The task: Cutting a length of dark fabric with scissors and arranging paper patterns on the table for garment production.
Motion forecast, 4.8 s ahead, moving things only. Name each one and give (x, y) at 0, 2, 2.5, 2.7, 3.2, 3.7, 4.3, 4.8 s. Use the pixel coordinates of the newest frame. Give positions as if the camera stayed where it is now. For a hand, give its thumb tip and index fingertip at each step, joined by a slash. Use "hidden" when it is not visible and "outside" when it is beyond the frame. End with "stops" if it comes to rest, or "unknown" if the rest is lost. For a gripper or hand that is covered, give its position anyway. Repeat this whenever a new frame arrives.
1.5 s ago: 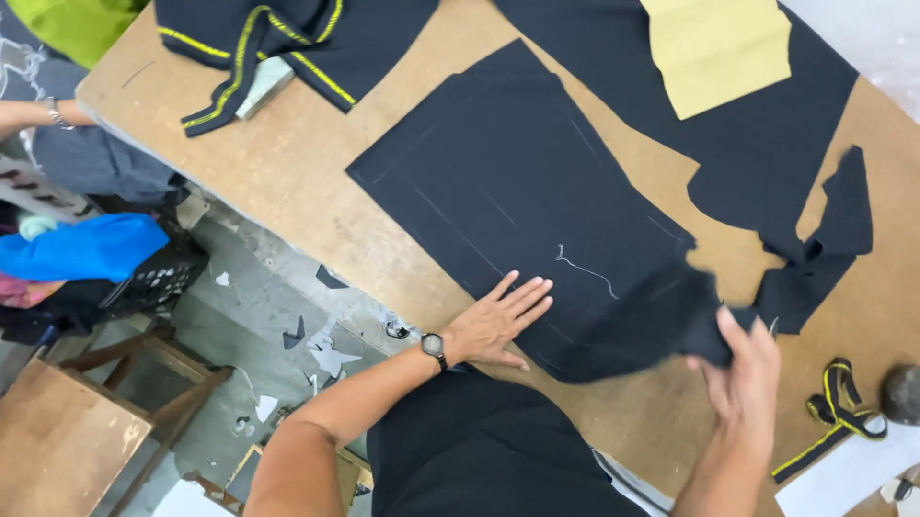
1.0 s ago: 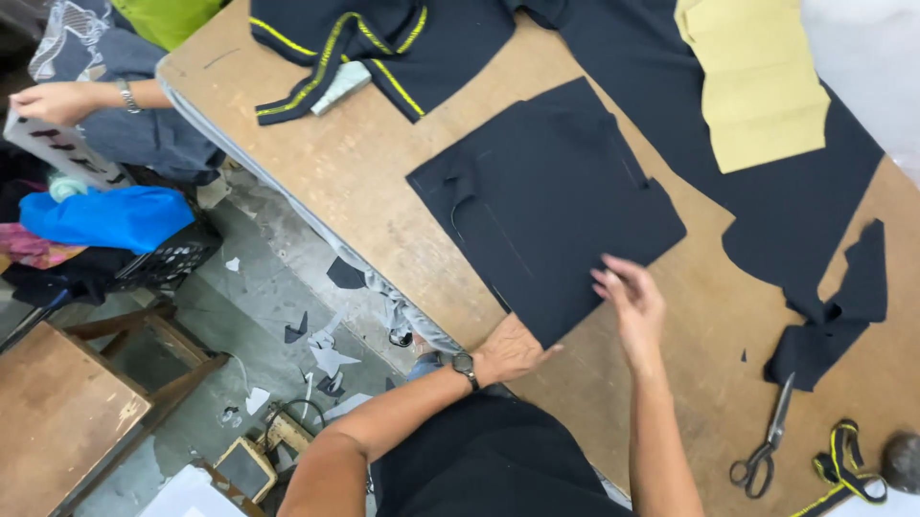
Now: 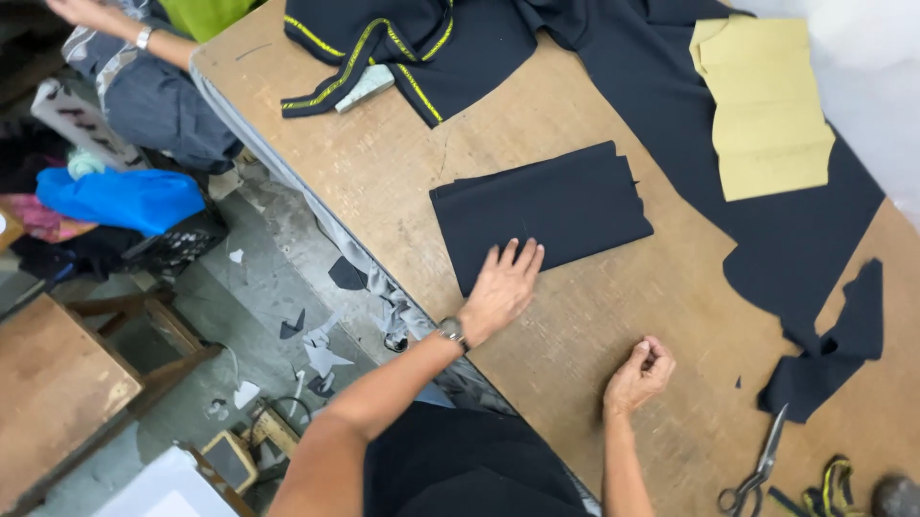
chalk-marked dark fabric panel: (540, 213) (119, 221) outside outside outside hidden hidden hidden
left hand: (531, 297)/(541, 249) (36, 232)/outside outside (54, 196)/(10, 161) (431, 292)/(400, 245) (443, 290)/(406, 250) (450, 317)/(432, 280) (438, 320)/(438, 301)

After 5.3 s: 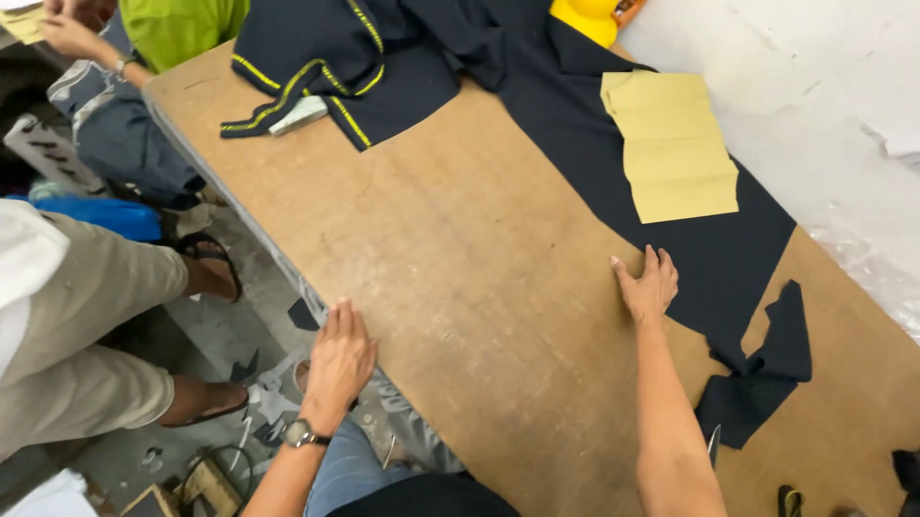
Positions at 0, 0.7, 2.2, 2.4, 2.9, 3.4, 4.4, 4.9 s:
large dark fabric with yellow selvage: (539, 93) (530, 111) (501, 157) (490, 177) (490, 177) (490, 177) (509, 191) (510, 179)
yellow paper pattern: (670, 146) (670, 146) (670, 146) (670, 146) (670, 146) (603, 270) (645, 325) (654, 313)
dark fabric scrap: (762, 371) (762, 371) (777, 388) (781, 387) (814, 436) stops
black-handled scissors: (713, 445) (713, 445) outside outside stops
left hand: (377, 343)/(354, 312) (403, 270)/(397, 256) (467, 255)/(464, 222) (473, 276)/(470, 240) (469, 278)/(465, 242) (464, 277)/(460, 242) (452, 259)/(466, 241) (430, 199)/(436, 199)
right hand: (614, 259)/(647, 244) (575, 342)/(571, 335) (715, 439)/(750, 438) (713, 409)/(733, 400) (684, 381)/(713, 383) (604, 367)/(642, 360) (662, 429)/(678, 431) (633, 407)/(678, 423)

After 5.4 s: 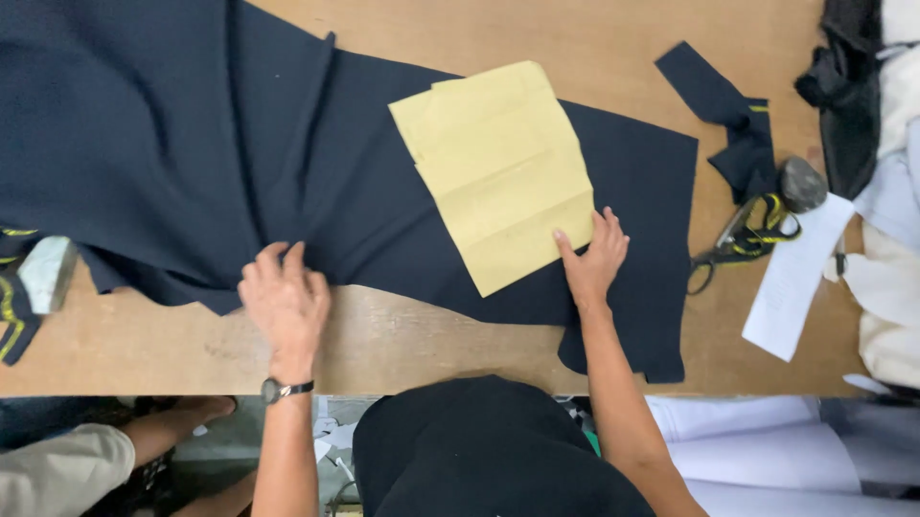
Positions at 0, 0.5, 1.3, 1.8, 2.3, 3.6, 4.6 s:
large dark fabric with yellow selvage: (309, 165) (311, 162) (278, 155) (276, 147) (288, 139) (377, 73) (511, 139)
yellow paper pattern: (496, 172) (485, 169) (567, 153) (643, 163) (744, 177) stops
left hand: (310, 274)/(301, 247) (382, 252)/(337, 203) (244, 260)/(190, 293) (160, 193)/(148, 200) (370, 231)/(336, 188) (327, 113)/(269, 46) (479, 232)/(428, 174)
right hand: (557, 234)/(594, 213) (560, 233)/(588, 216) (649, 185)/(662, 175) unknown

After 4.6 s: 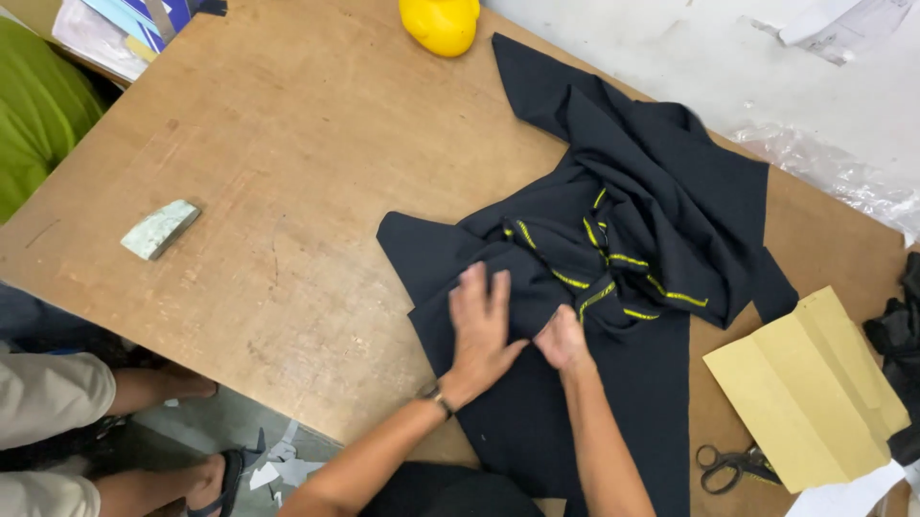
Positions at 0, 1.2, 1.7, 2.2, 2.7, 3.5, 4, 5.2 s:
large dark fabric with yellow selvage: (589, 273) (693, 211) (586, 243) (559, 270) (540, 281) (507, 270) (506, 262) (542, 284)
left hand: (533, 342)/(512, 276) (471, 149)/(493, 136) (409, 306)/(419, 297) (345, 284)/(332, 251) (251, 241)/(264, 216) (245, 269)/(204, 267) (197, 242)/(191, 240) (476, 320)/(483, 281)
right hand: (555, 301)/(548, 316) (850, 280)/(844, 283) (656, 426)/(679, 413) (608, 392)/(615, 369) (628, 409)/(649, 388) (556, 391)/(580, 366) (558, 390)/(581, 365) (728, 451)/(745, 473)

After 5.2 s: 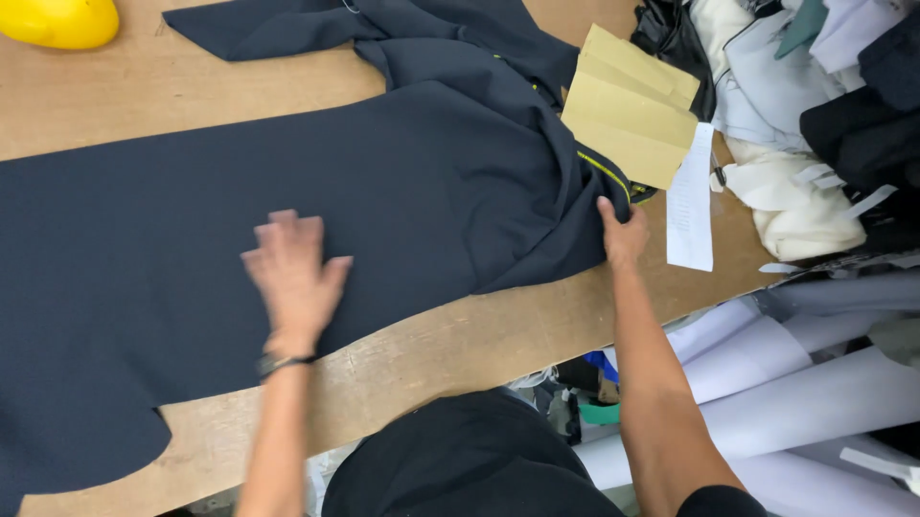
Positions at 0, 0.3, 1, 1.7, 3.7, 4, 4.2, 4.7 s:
large dark fabric with yellow selvage: (374, 187) (374, 181) (397, 172) (394, 180) (42, 295) stops
yellow paper pattern: (630, 108) (630, 108) (630, 108) (630, 108) (353, 85) (259, 218) (292, 274) (239, 293)
left hand: (338, 260)/(311, 222) (445, 249)/(419, 210) (442, 251)/(416, 210) (441, 253)/(415, 212) (199, 347)/(149, 335) (64, 404)/outside outside (151, 313)/(112, 309)
right hand: (601, 198)/(623, 204) (604, 203)/(613, 203) (617, 200)/(636, 184) (620, 166)/(624, 167) (493, 82)/(505, 98) (382, 200)/(392, 198) (376, 236)/(380, 230) (329, 241)/(323, 218)

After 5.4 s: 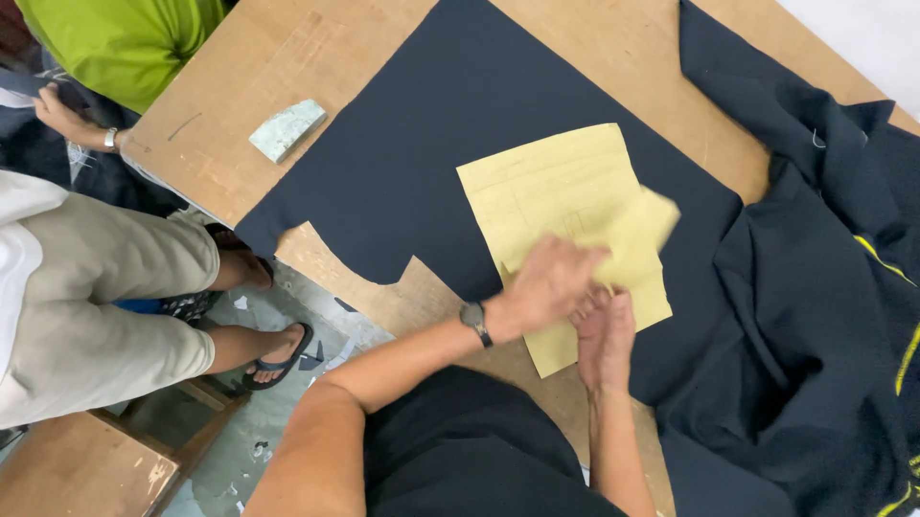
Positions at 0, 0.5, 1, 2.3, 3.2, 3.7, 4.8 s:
yellow paper pattern: (568, 230) (597, 256) (612, 240) (564, 200) (561, 202) (573, 205) (570, 208)
left hand: (579, 281)/(591, 261) (504, 185)/(495, 138) (427, 126)/(433, 121) (359, 115)/(362, 106) (361, 117)/(358, 105) (374, 112)/(378, 89) (548, 223)/(541, 164)
right hand: (617, 298)/(611, 274) (663, 325)/(686, 316) (752, 341)/(781, 338) (713, 324)/(719, 337) (712, 322)/(722, 335) (711, 321)/(722, 336) (713, 320)/(728, 325)

